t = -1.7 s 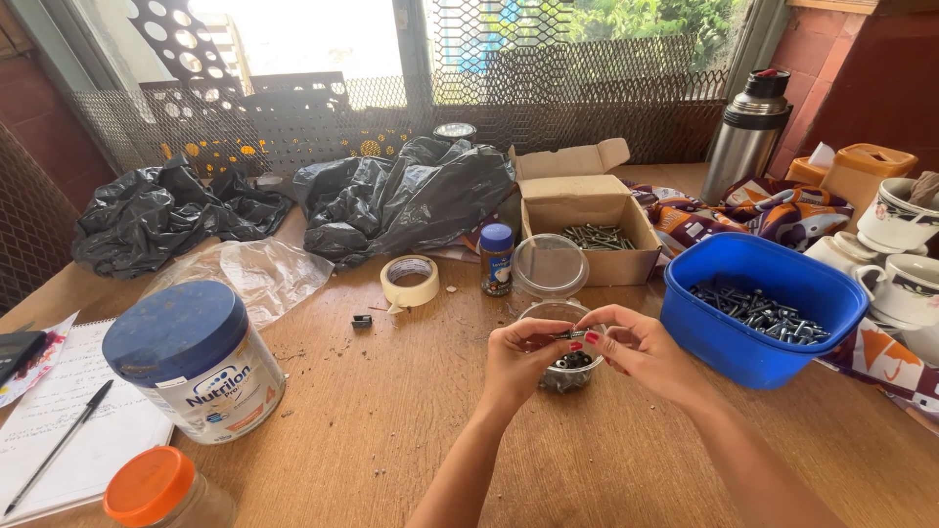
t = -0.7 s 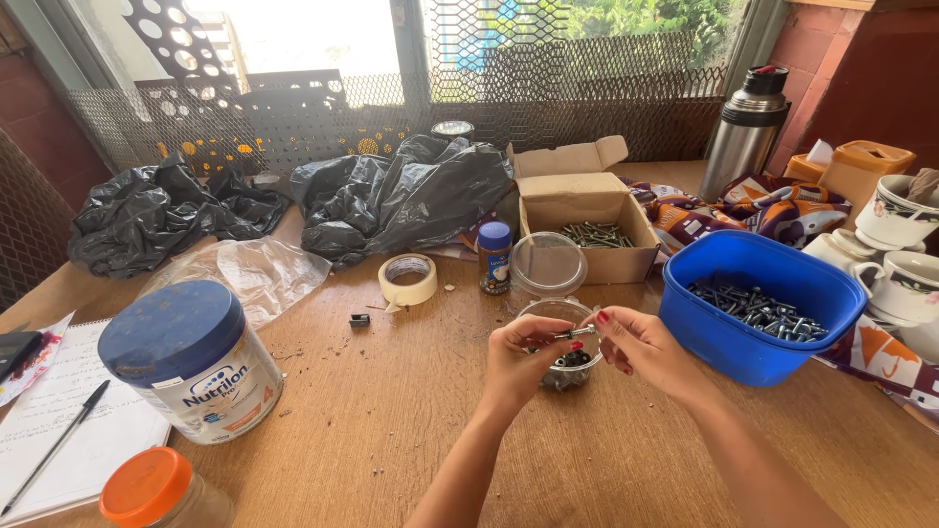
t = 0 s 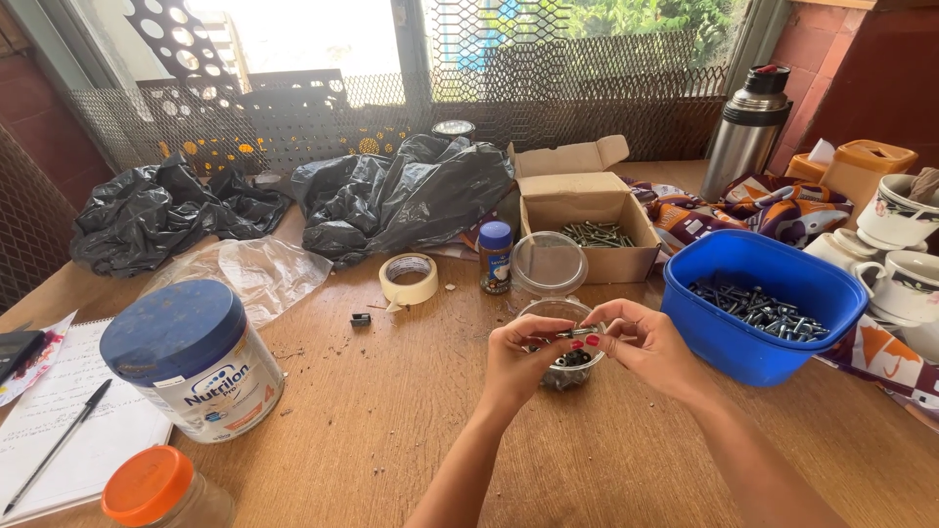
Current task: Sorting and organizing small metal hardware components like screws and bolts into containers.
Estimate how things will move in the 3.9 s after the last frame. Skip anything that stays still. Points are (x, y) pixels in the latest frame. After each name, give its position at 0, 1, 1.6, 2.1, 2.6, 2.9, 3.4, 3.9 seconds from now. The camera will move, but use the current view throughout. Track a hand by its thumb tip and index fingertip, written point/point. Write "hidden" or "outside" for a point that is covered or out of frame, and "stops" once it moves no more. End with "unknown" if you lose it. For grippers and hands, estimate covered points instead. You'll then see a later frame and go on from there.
silver bolt: (582, 331) (585, 335) (585, 331) (582, 333) (585, 330) (580, 328) (612, 290) (632, 272)
small dark nut: (568, 334) (569, 338) (567, 332) (567, 334) (567, 333) (567, 329) (555, 317) (565, 353)
left hand: (583, 347)/(575, 323) (586, 351)/(576, 328) (586, 346)/(572, 322) (585, 347)/(574, 325) (586, 348)/(573, 325) (587, 342)/(574, 319) (571, 327)/(556, 313) (585, 356)/(572, 344)
right hand: (593, 339)/(593, 321) (601, 307)/(596, 360) (588, 342)/(587, 322) (595, 317)/(591, 345) (592, 303)/(594, 354) (592, 319)/(582, 334) (629, 303)/(625, 289) (636, 270)/(641, 268)

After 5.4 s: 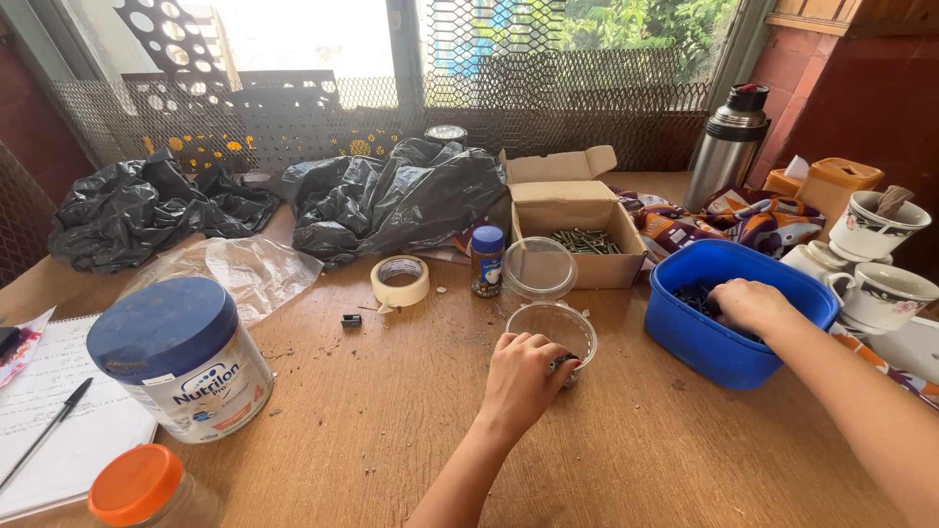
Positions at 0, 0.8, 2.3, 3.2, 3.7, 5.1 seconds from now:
silver bolt: hidden hidden hidden (683, 244) (561, 314) (566, 330)
small dark nut: hidden hidden hidden hidden (571, 309) (575, 328)
left hand: (576, 362)/(567, 363) (577, 350)/(571, 349) (565, 347)/(558, 350) (560, 339)/(556, 342) (556, 328)/(557, 328) (554, 332)/(557, 331)
right hand: (723, 317)/(708, 308) (646, 278)/(630, 275) (700, 257)/(705, 255) (697, 239)/(701, 243) (576, 321)/(579, 310) (572, 338)/(571, 326)

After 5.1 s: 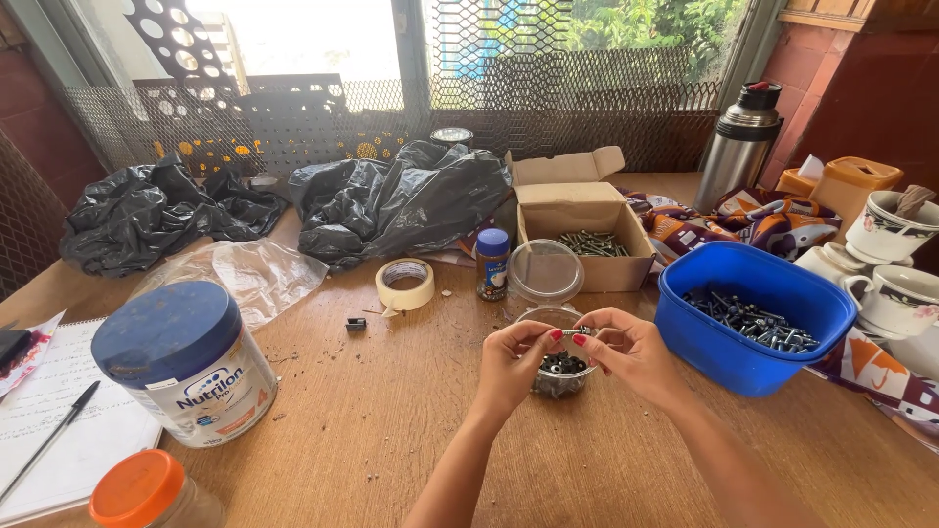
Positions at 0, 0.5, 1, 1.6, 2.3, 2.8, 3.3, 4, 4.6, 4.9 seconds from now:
left hand: (561, 334)/(565, 333) (564, 336)/(569, 336) (565, 337)/(568, 334) (560, 332)/(563, 332) (571, 343)/(575, 340) stops
right hand: (579, 340)/(578, 328) (585, 322)/(573, 332) (581, 333)/(576, 331) (578, 338)/(576, 316) (584, 315)/(593, 368) (579, 328)/(576, 345) (577, 333)/(574, 324) (583, 320)/(594, 373) (579, 326)/(582, 360) (582, 320)/(583, 363)

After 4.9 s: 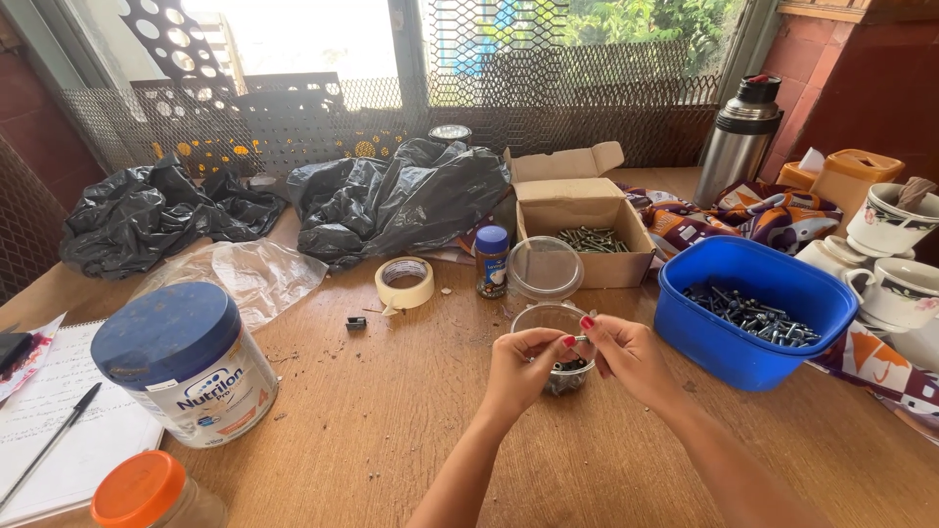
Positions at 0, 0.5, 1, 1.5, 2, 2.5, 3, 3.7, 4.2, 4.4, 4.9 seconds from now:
right hand: (582, 316)/(584, 360) (577, 327)/(574, 342) (592, 314)/(599, 356) (581, 322)/(586, 356) (580, 326)/(579, 347) (584, 318)/(590, 363) (577, 334)/(572, 338) (584, 319)/(591, 359) (583, 330)/(573, 333) (587, 320)/(601, 364) (582, 341)/(584, 325)

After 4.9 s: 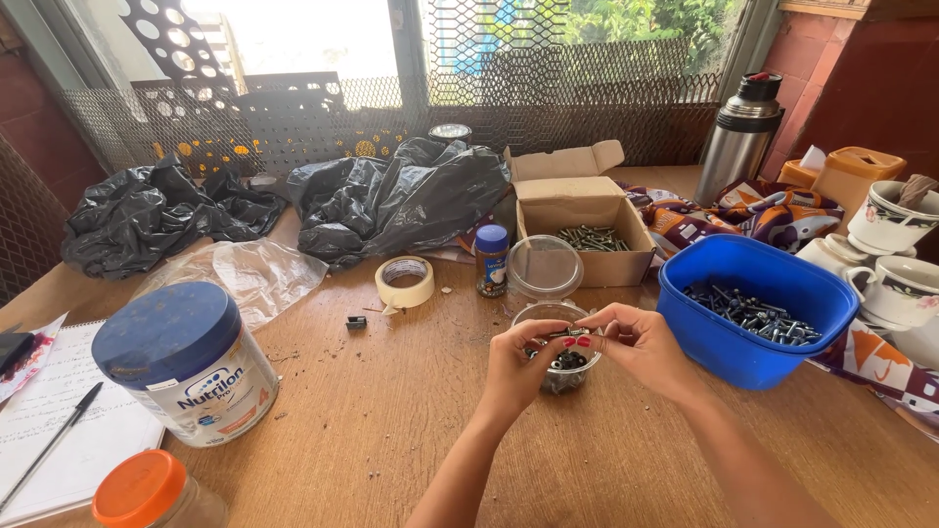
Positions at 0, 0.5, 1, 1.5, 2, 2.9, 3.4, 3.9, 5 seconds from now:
right hand: (581, 340)/(583, 324) (581, 318)/(587, 357) (593, 321)/(585, 332) (579, 322)/(572, 325) (588, 313)/(594, 360) (590, 315)/(590, 362) (579, 330)/(577, 328) (589, 313)/(598, 360) (588, 316)/(594, 355)

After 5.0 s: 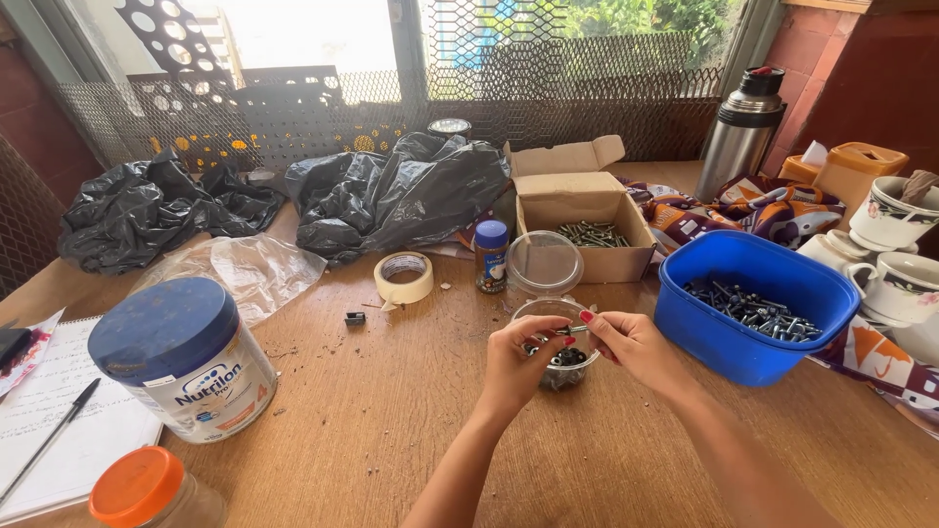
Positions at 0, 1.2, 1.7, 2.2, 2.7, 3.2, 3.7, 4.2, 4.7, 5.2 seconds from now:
silver bolt: (577, 329) (580, 325) (577, 324) (569, 315) (576, 324) (603, 290) (618, 279) hidden hidden hidden
small dark nut: (565, 331) (560, 325) (562, 324) (553, 315) (560, 324) (553, 324) (552, 345) stops
left hand: (573, 339)/(569, 323) (566, 332)/(562, 316) (569, 331)/(564, 315) (557, 322)/(554, 311) (570, 329)/(565, 314) (558, 333)/(555, 318) (559, 345)/(563, 331) (559, 351)/(561, 340) stops
right hand: (588, 313)/(593, 352) (576, 332)/(581, 317) (589, 309)/(585, 344) (587, 318)/(576, 313) (588, 308)/(592, 351) (621, 291)/(611, 286) (625, 277)/(626, 276) (674, 214)/(682, 211) (701, 308)/(701, 303) (707, 321)/(705, 313)

